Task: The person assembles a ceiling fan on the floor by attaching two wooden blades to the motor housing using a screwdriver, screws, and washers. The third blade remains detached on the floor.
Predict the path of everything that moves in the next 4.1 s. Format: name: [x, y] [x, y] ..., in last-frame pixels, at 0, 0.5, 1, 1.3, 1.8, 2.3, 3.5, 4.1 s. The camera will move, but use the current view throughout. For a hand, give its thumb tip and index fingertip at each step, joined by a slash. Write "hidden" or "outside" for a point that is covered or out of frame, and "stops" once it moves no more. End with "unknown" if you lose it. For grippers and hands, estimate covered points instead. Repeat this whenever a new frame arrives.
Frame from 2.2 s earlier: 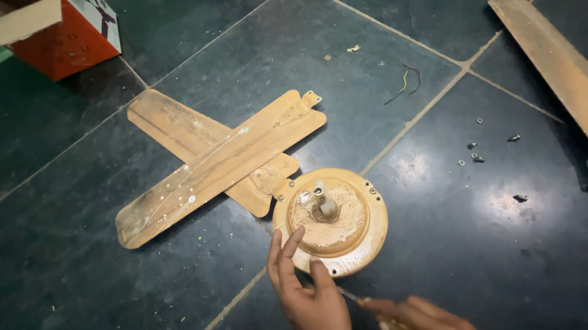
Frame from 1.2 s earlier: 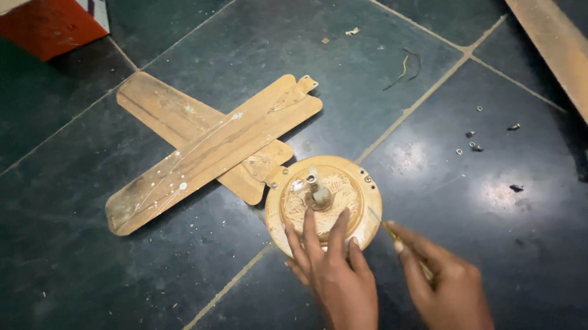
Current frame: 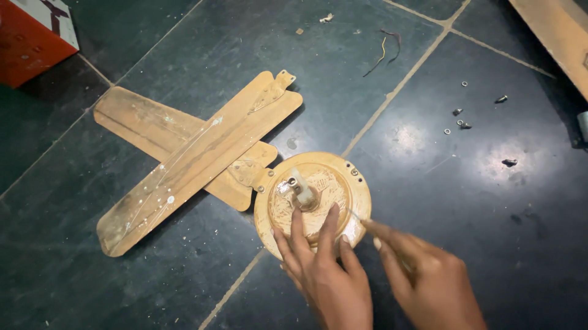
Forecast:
yellow screwdriver: [381, 240] [378, 260] [391, 248] [409, 249] [467, 174] [420, 180] [297, 211] [333, 158]
round fan motor housing with one attached blade: [312, 207] [314, 206] [315, 207] [312, 207] [308, 210] [312, 215] [284, 221] [303, 211]
left hand: [346, 241]/[334, 204] [337, 242]/[331, 206] [335, 246]/[327, 208] [307, 245]/[300, 217] [289, 250]/[275, 232] [294, 252]/[284, 240] [279, 254]/[251, 224] [337, 247]/[286, 216]
right hand: [382, 252]/[373, 222] [372, 259]/[363, 230] [388, 258]/[376, 230] [398, 261]/[380, 230] [480, 166]/[493, 148] [434, 178]/[441, 152] [292, 232]/[282, 203] [328, 168]/[331, 155]

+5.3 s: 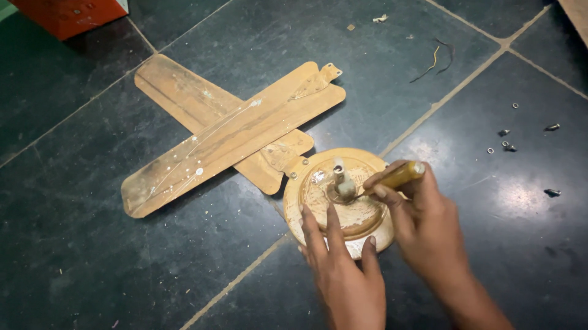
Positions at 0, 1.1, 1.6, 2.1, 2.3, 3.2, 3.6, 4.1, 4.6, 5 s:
yellow screwdriver: [393, 180] [480, 186] [434, 112] [350, 72] [348, 78] [386, 255] [418, 132] [318, 136] [337, 140] [416, 203]
round fan motor housing with one attached blade: [340, 202] [340, 196] [340, 204] [340, 208] [340, 208] [340, 208] [340, 208] [351, 208] [339, 206] [345, 214]
tan fan blade with white paint spots: [233, 139] [233, 139] [233, 139] [233, 139] [232, 142] [237, 233] [209, 222] [207, 224] [187, 217] [172, 185]
left hand: [371, 245]/[328, 206] [320, 228]/[293, 209] [318, 233]/[293, 213] [284, 243]/[270, 230] [290, 247]/[274, 233] [272, 268]/[241, 263] [263, 252]/[249, 242] [295, 245]/[289, 239] [284, 256]/[283, 240] [254, 268]/[248, 239]
right hand: [381, 190]/[387, 171] [459, 174]/[481, 171] [410, 118]/[414, 109] [344, 82]/[353, 81] [334, 91]/[344, 99] [362, 272]/[353, 252] [403, 142]/[397, 130] [310, 150]/[326, 155] [323, 150]/[336, 157] [402, 199]/[402, 190]

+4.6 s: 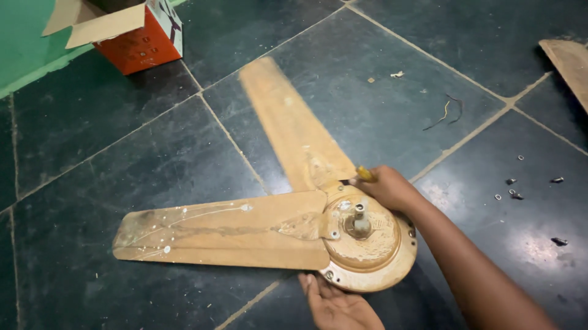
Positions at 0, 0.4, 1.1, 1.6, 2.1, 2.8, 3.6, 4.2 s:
yellow screwdriver: [365, 175] [441, 240] [403, 252] [342, 239] [289, 119] [329, 204] [397, 127] [470, 158]
round fan motor housing with one attached blade: [366, 237] [371, 245] [358, 210] [347, 193] [324, 197] [324, 197] [345, 184] [389, 196]
tan fan blade with white paint spots: [225, 234] [222, 203] [222, 203] [222, 203] [218, 191] [201, 252] [221, 263] [215, 277]
left hand: [311, 281]/[308, 265] [288, 287]/[280, 260] [320, 269]/[328, 235] [306, 284]/[311, 263] [249, 295]/[262, 273] [259, 293]/[273, 263] [292, 280]/[298, 259] [296, 273]/[296, 259]
right hand: [352, 183]/[363, 190] [428, 235]/[427, 226] [377, 255]/[399, 222] [334, 224]/[330, 209] [290, 127]/[301, 110] [311, 229]/[304, 206] [376, 130]/[381, 137] [442, 152]/[449, 160]

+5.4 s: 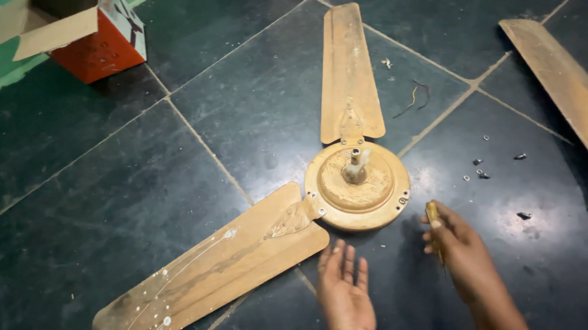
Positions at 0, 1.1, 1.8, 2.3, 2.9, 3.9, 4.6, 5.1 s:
yellow screwdriver: [435, 227] [395, 243] [391, 246] [389, 248] [394, 251] stops
bunch of small screws and washers: [481, 171] [475, 188] [454, 187] [457, 214] stops
small metal washer: hidden hidden hidden hidden [443, 187] [471, 177] [421, 234] [400, 250]
left hand: [334, 249]/[330, 239] [391, 263]/[391, 232] [386, 269]/[390, 235] [384, 272]/[384, 238] [391, 271]/[388, 237] [429, 252]/[426, 230] [422, 242]/[414, 224] [397, 249]/[394, 240]
right hand: [432, 222]/[427, 203] [461, 201]/[461, 183] [434, 186]/[449, 163] [487, 203]/[485, 188] [450, 188]/[445, 178] [475, 176]/[478, 174] [428, 238]/[424, 226] [418, 256]/[412, 240]

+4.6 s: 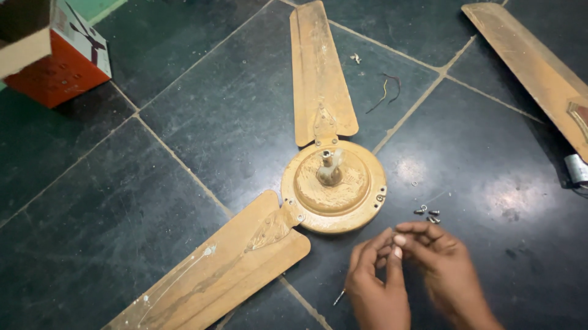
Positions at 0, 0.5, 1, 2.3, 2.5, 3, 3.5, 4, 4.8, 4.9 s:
small metal washer: [395, 238] [376, 257] [377, 251] [354, 246] [352, 246] [356, 244] [353, 243] stops
small metal screw: hidden [421, 212] [420, 212] [363, 244] [361, 239] [356, 241] [354, 242] stops
left hand: [395, 248]/[386, 230] [372, 257]/[369, 248] [370, 255]/[370, 244] [349, 252]/[348, 234] [346, 251]/[349, 234] [347, 250]/[344, 237] stops
right hand: [404, 241]/[400, 228] [396, 260]/[390, 244] [424, 219]/[423, 206] [376, 252]/[370, 241] [371, 248]/[367, 234] [369, 249]/[364, 234] [369, 251]/[362, 235] [369, 250]/[365, 234] [367, 244]/[356, 237] [366, 244]/[355, 239]

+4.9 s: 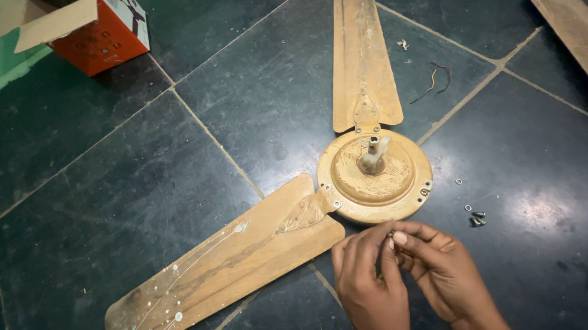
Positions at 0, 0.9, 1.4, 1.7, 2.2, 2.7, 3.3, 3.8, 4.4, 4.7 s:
tan fan blade with white paint spots: [228, 258] [228, 266] [225, 261] [223, 262] [223, 263] [214, 257] [213, 252] [220, 251] [234, 252] [236, 252]
small metal washer: [390, 235] [413, 199] hidden hidden hidden hidden hidden hidden hidden hidden
small metal screw: [391, 234] [413, 199] [448, 171] [432, 172] [395, 130] [342, 128] [337, 151] [332, 143] [469, 167] [436, 184]
left hand: [389, 239]/[386, 223] [310, 260]/[310, 252] [307, 258]/[298, 250] [309, 257]/[299, 249] [307, 255]/[299, 248] [296, 252]/[284, 243] [296, 248]/[282, 238] [312, 248]/[296, 238] [322, 254]/[302, 243] [327, 252]/[315, 242]
right hand: [404, 237]/[392, 231] [424, 204]/[425, 195] [452, 172]/[456, 166] [431, 178]/[434, 171] [398, 135]/[406, 113] [341, 120]/[344, 134] [338, 147]/[346, 159] [332, 139]/[338, 151] [474, 166]/[469, 161] [441, 188]/[444, 176]

